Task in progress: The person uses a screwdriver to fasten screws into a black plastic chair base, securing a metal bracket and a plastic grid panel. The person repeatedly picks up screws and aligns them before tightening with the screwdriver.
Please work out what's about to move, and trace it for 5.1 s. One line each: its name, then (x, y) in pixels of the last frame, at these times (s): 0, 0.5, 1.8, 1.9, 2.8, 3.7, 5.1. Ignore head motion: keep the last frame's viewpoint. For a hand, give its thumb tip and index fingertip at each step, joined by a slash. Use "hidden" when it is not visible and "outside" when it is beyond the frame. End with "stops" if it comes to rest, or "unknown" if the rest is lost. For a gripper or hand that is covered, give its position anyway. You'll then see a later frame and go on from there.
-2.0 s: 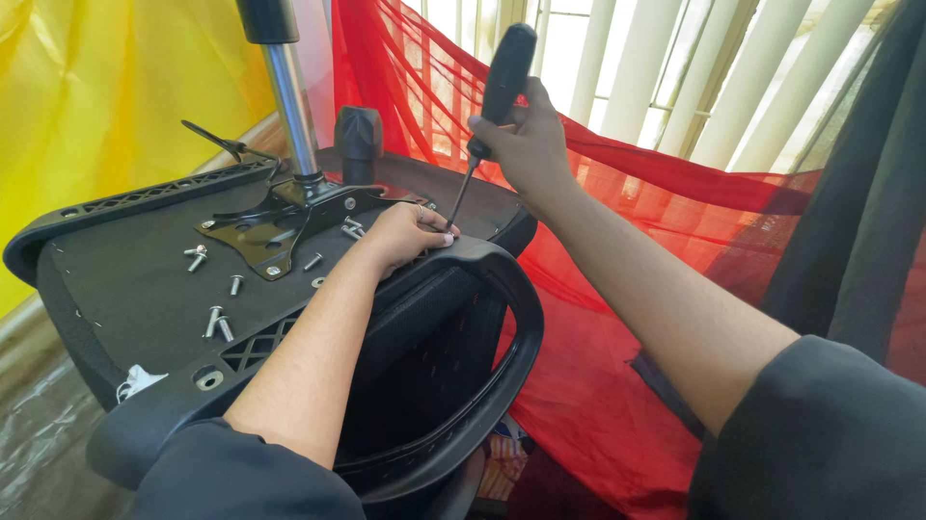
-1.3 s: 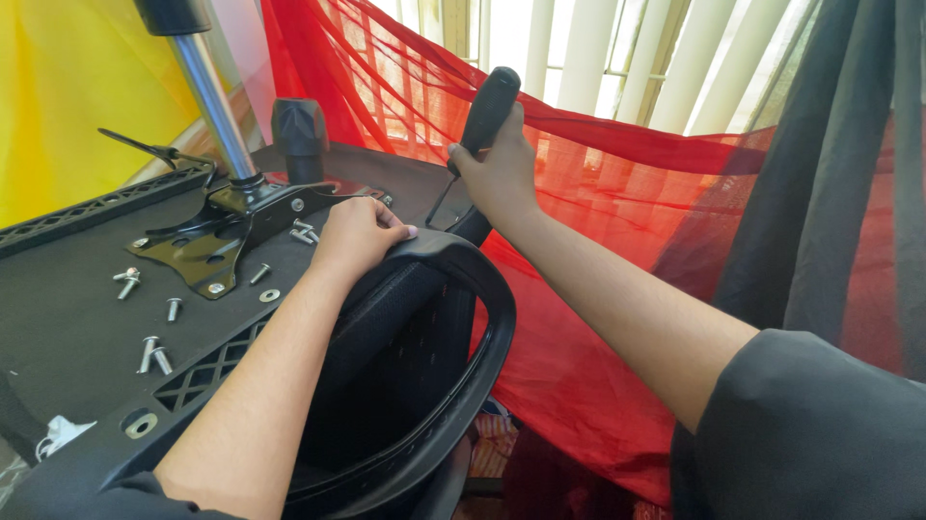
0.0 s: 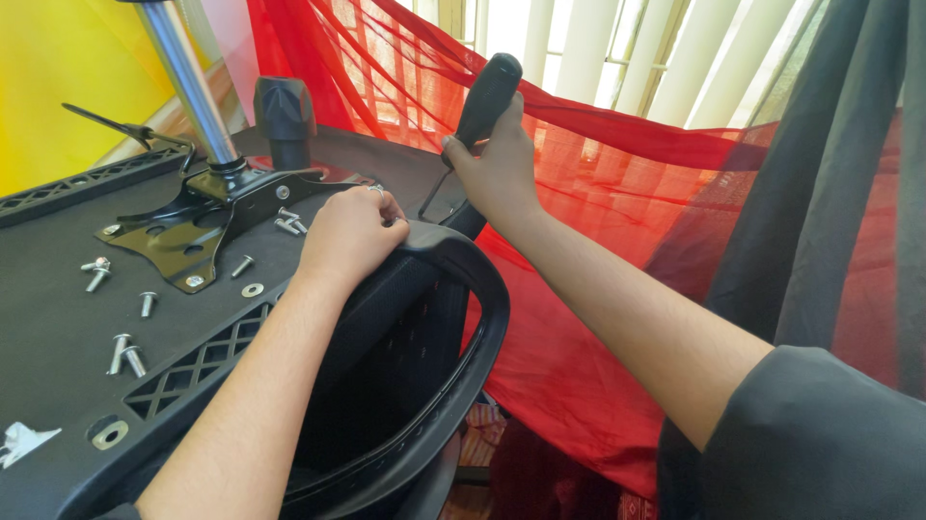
black-handled screwdriver: (476, 123) (484, 123) (491, 123) (494, 123) (491, 120) (414, 125) (341, 149)
left hand: (398, 223)/(398, 221) (409, 204)/(388, 207) (348, 210)/(355, 200) (359, 201)/(363, 200) (324, 372)/(252, 292) (293, 403)/(218, 337) (260, 454)/(152, 394)
right hand: (449, 142)/(491, 98) (455, 138)/(499, 102) (462, 133)/(514, 94) (464, 134)/(518, 97) (464, 129)/(514, 82) (385, 129)/(415, 96) (320, 167)/(337, 98)

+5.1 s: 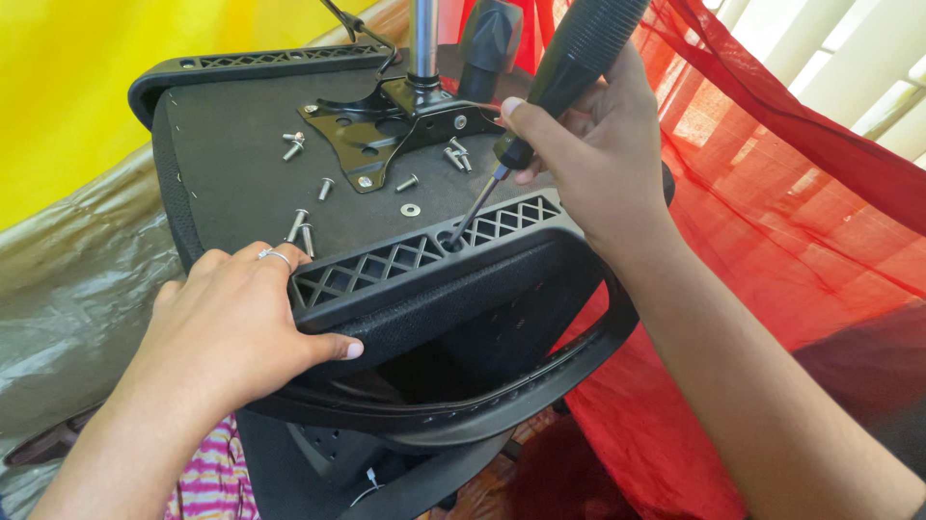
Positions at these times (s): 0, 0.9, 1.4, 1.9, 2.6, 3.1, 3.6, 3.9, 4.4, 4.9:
black-handled screwdriver: (543, 104) (506, 118) (501, 121) (509, 116) (508, 128) (605, 193) (676, 242) (575, 296) (500, 314) (657, 253)
black office chair seat with armrests and metal bracket: (376, 170) (379, 175) (383, 172) (382, 163) (373, 164) (374, 182) (373, 182) (360, 164) (370, 167) (394, 151)
left hand: (350, 354)/(290, 261) (323, 372)/(276, 253) (328, 362)/(284, 263) (330, 333)/(273, 249) (348, 319)/(291, 241) (364, 320)/(308, 244) (316, 345)/(197, 310) (362, 368)/(271, 330) (333, 370)/(258, 320) (324, 349)/(248, 321)
right hand: (515, 116)/(562, 48) (479, 116)/(511, 40) (475, 130)/(506, 40) (477, 142)/(520, 48) (531, 102)/(523, 104) unknown

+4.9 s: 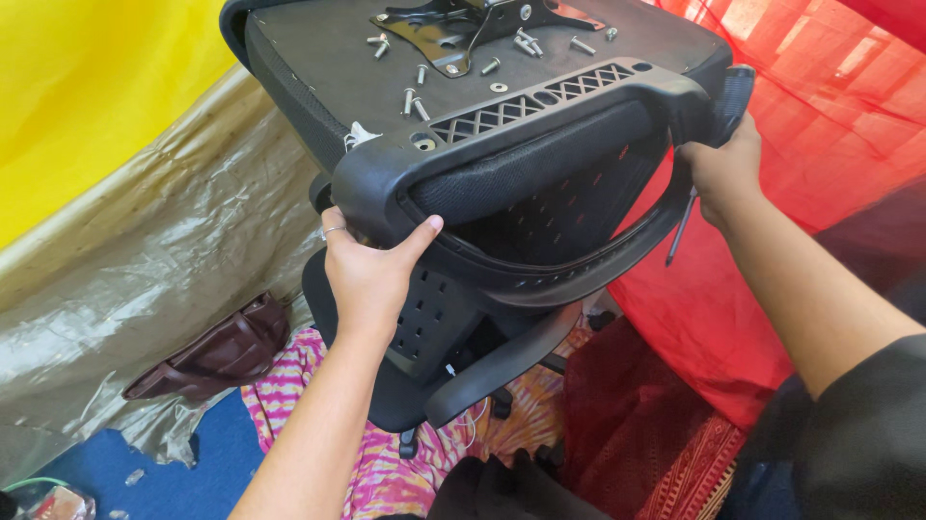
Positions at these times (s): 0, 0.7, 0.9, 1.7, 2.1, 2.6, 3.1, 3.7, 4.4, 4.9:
black-handled screwdriver: (719, 133) (704, 123) (706, 125) (697, 128) (696, 123) (699, 25) outside (479, 18) (501, 28) (495, 22)
black office chair seat with armrests and metal bracket: (463, 58) (451, 56) (452, 56) (449, 61) (451, 58) (432, 60) (435, 68) (449, 51) (434, 79) (379, 86)
left hand: (434, 221)/(367, 207) (392, 209)/(354, 199) (389, 209)/(351, 198) (446, 237)/(330, 223) (449, 236)/(330, 226) (414, 167)/(338, 117) (430, 180)/(381, 143) (461, 212)/(393, 134) (499, 240)/(425, 171) (348, 226)/(328, 204)
right hand: (680, 148)/(707, 107) (662, 137)/(697, 112) (662, 138)/(697, 111) (654, 141)/(695, 113) (656, 143)/(695, 116) (654, 43)/(695, 11) outside outside outside outside

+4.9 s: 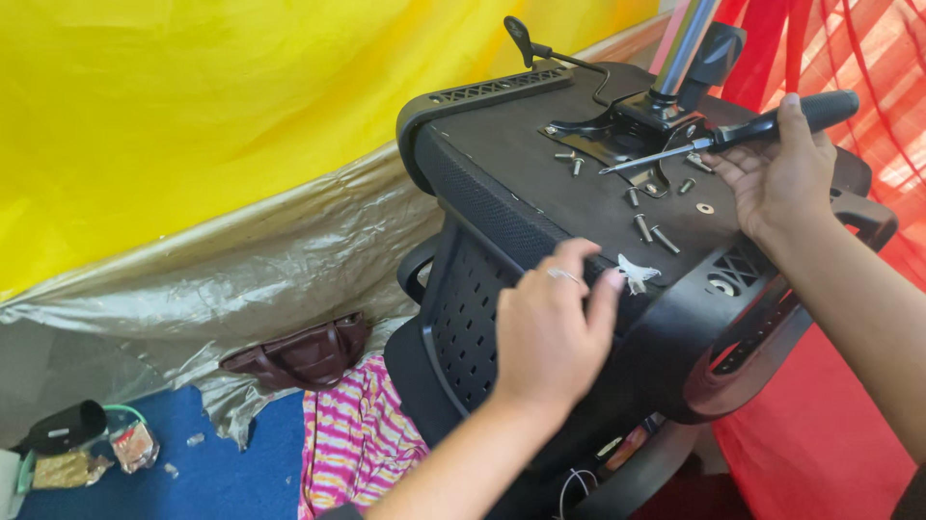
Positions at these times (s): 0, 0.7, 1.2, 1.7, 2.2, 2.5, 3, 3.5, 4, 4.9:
black-handled screwdriver: (738, 134) (657, 48) (571, 33) (507, 14) (474, 13) (464, 7) (455, 6) (455, 7) stops
black office chair seat with armrests and metal bracket: (651, 173) (611, 134) (596, 154) (620, 190) (610, 181) stops
left hand: (606, 282)/(585, 259) (460, 132)/(470, 135) (417, 120)/(409, 106) (456, 135)/(437, 115) (452, 133)/(431, 115) stops
right hand: (793, 99)/(781, 108) (675, 17)/(701, 16) (570, 4)/outside outside outside outside outside outside (452, 5)/outside outside

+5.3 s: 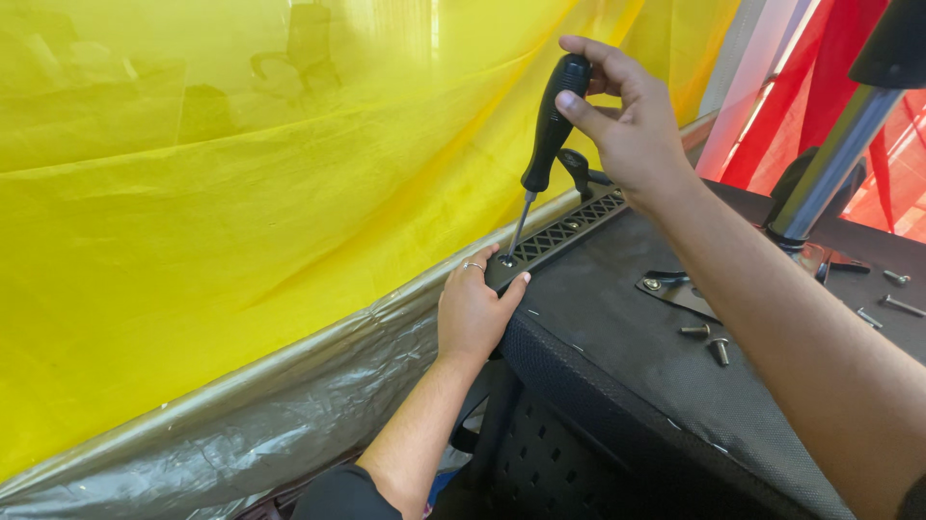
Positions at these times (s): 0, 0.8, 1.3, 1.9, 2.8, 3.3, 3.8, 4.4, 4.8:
black-handled screwdriver: (547, 144) (572, 156) (559, 152) (541, 156) (547, 151) (549, 151) (552, 149) (552, 152) (562, 147)
right hand: (555, 101)/(560, 46) (608, 114)/(604, 69) (584, 125)/(581, 62) (557, 130)/(552, 64) (557, 132)/(573, 68) (565, 129)/(577, 68) (578, 116)/(583, 61) (571, 125)/(583, 66) (585, 115)/(596, 52)

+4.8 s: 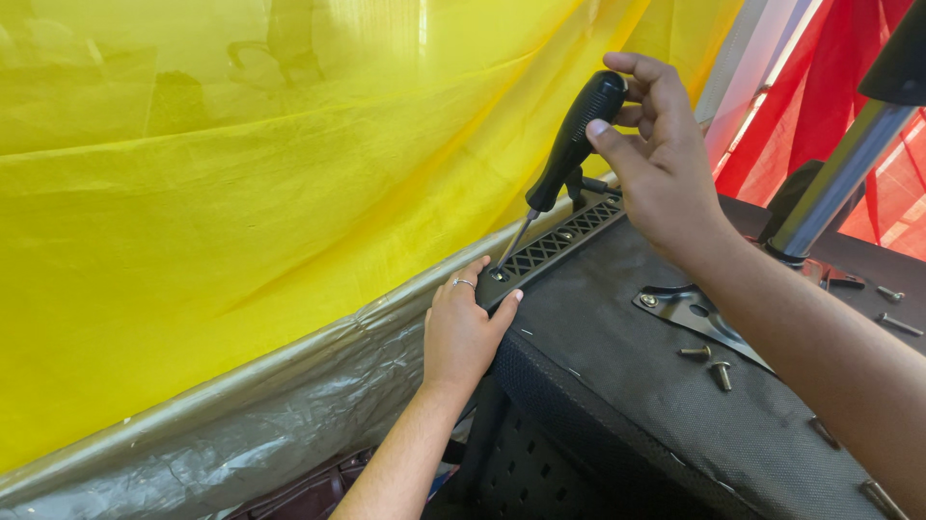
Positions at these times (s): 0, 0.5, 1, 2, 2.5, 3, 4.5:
black-handled screwdriver: (564, 159) (579, 157) (559, 161) (555, 158) (557, 157) (550, 160) (548, 171)
right hand: (590, 126)/(604, 61) (615, 121)/(629, 69) (575, 143)/(598, 74) (580, 140)/(590, 68) (578, 148)/(596, 66) (561, 145)/(586, 76) (568, 157)/(576, 97)

